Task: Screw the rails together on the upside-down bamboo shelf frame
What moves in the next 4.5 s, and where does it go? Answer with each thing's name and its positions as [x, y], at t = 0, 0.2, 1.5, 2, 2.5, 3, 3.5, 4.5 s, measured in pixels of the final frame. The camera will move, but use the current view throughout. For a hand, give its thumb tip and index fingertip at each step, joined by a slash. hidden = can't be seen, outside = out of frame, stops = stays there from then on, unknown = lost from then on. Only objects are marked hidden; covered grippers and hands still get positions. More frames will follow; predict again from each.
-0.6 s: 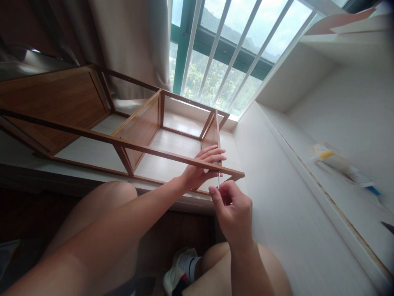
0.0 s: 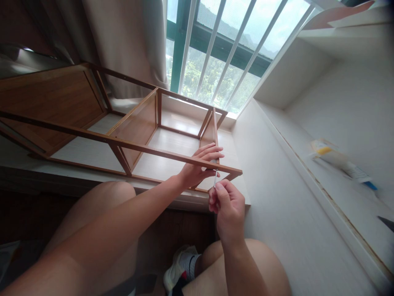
right hand: [218, 184]/[216, 198] [220, 185]/[215, 197] [219, 182]/[214, 198] [220, 182]/[217, 196] [218, 187]/[217, 201] [219, 187]/[211, 195] [211, 188]/[220, 201] [215, 183]/[226, 202]

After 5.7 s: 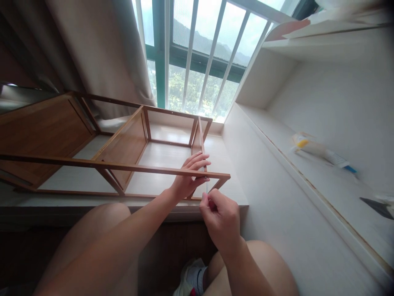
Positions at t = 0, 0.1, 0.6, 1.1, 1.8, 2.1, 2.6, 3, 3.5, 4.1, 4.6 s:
right hand: [206, 197]/[214, 212] [205, 196]/[214, 211] [205, 193]/[212, 205] [207, 191]/[210, 205] [203, 193]/[207, 206] [202, 194]/[209, 207] [203, 193]/[208, 207] [204, 193]/[211, 206] [210, 191]/[207, 203] [202, 193]/[207, 205] [205, 192]/[213, 206]

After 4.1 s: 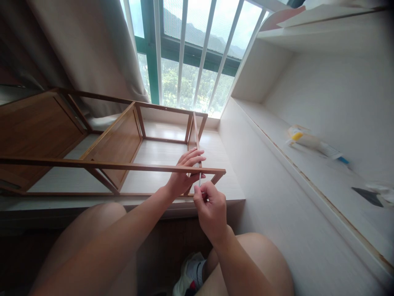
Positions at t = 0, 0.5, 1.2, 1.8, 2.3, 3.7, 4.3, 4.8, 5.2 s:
right hand: [197, 189]/[202, 201] [199, 188]/[208, 202] [198, 187]/[204, 200] [201, 188]/[201, 199] [198, 188]/[203, 200] [201, 187]/[201, 198] [199, 187]/[203, 199] [202, 188]/[210, 201] [193, 190]/[200, 202]

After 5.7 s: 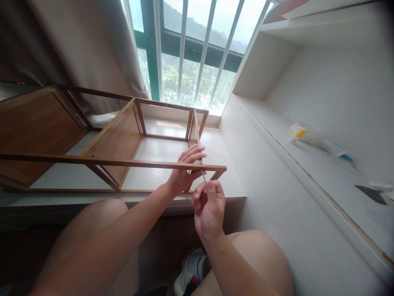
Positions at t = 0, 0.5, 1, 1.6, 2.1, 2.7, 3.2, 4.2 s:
right hand: [212, 182]/[208, 192] [198, 187]/[200, 198] [202, 183]/[187, 192] [197, 185]/[200, 194] [195, 189]/[205, 199] [208, 183]/[199, 193] [198, 183]/[201, 187] [199, 185]/[205, 188]

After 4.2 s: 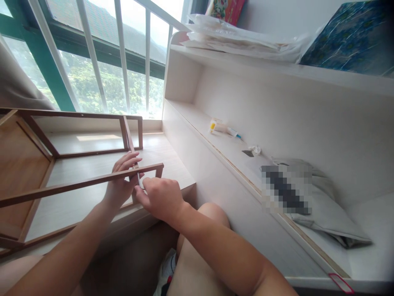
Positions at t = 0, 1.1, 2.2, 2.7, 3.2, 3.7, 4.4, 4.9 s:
small silver hex key: [139, 179] [137, 183] [133, 181] [133, 180] [122, 189] [137, 180] stops
right hand: [138, 190]/[146, 191] [140, 188]/[150, 194] [134, 187]/[131, 200] [138, 183]/[126, 193] [125, 196]/[119, 208] [139, 187]/[148, 199] [135, 189]/[145, 197] [138, 186]/[148, 194]

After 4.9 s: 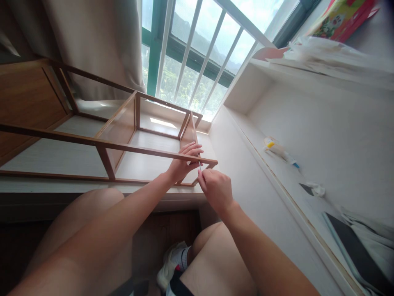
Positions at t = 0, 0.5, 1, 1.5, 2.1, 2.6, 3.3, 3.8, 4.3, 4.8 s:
small silver hex key: [200, 167] [199, 165] [198, 167] [200, 166] [200, 164] [198, 166] [199, 164] [198, 164] [189, 167] [201, 165]
right hand: [200, 173]/[203, 182] [204, 168]/[192, 175] [197, 170]/[188, 177] [200, 170]/[205, 183] [206, 175]/[203, 177] [195, 165]/[201, 180] [202, 169]/[200, 184] [197, 166]/[202, 181] [186, 173]/[191, 189] [199, 169]/[203, 184]

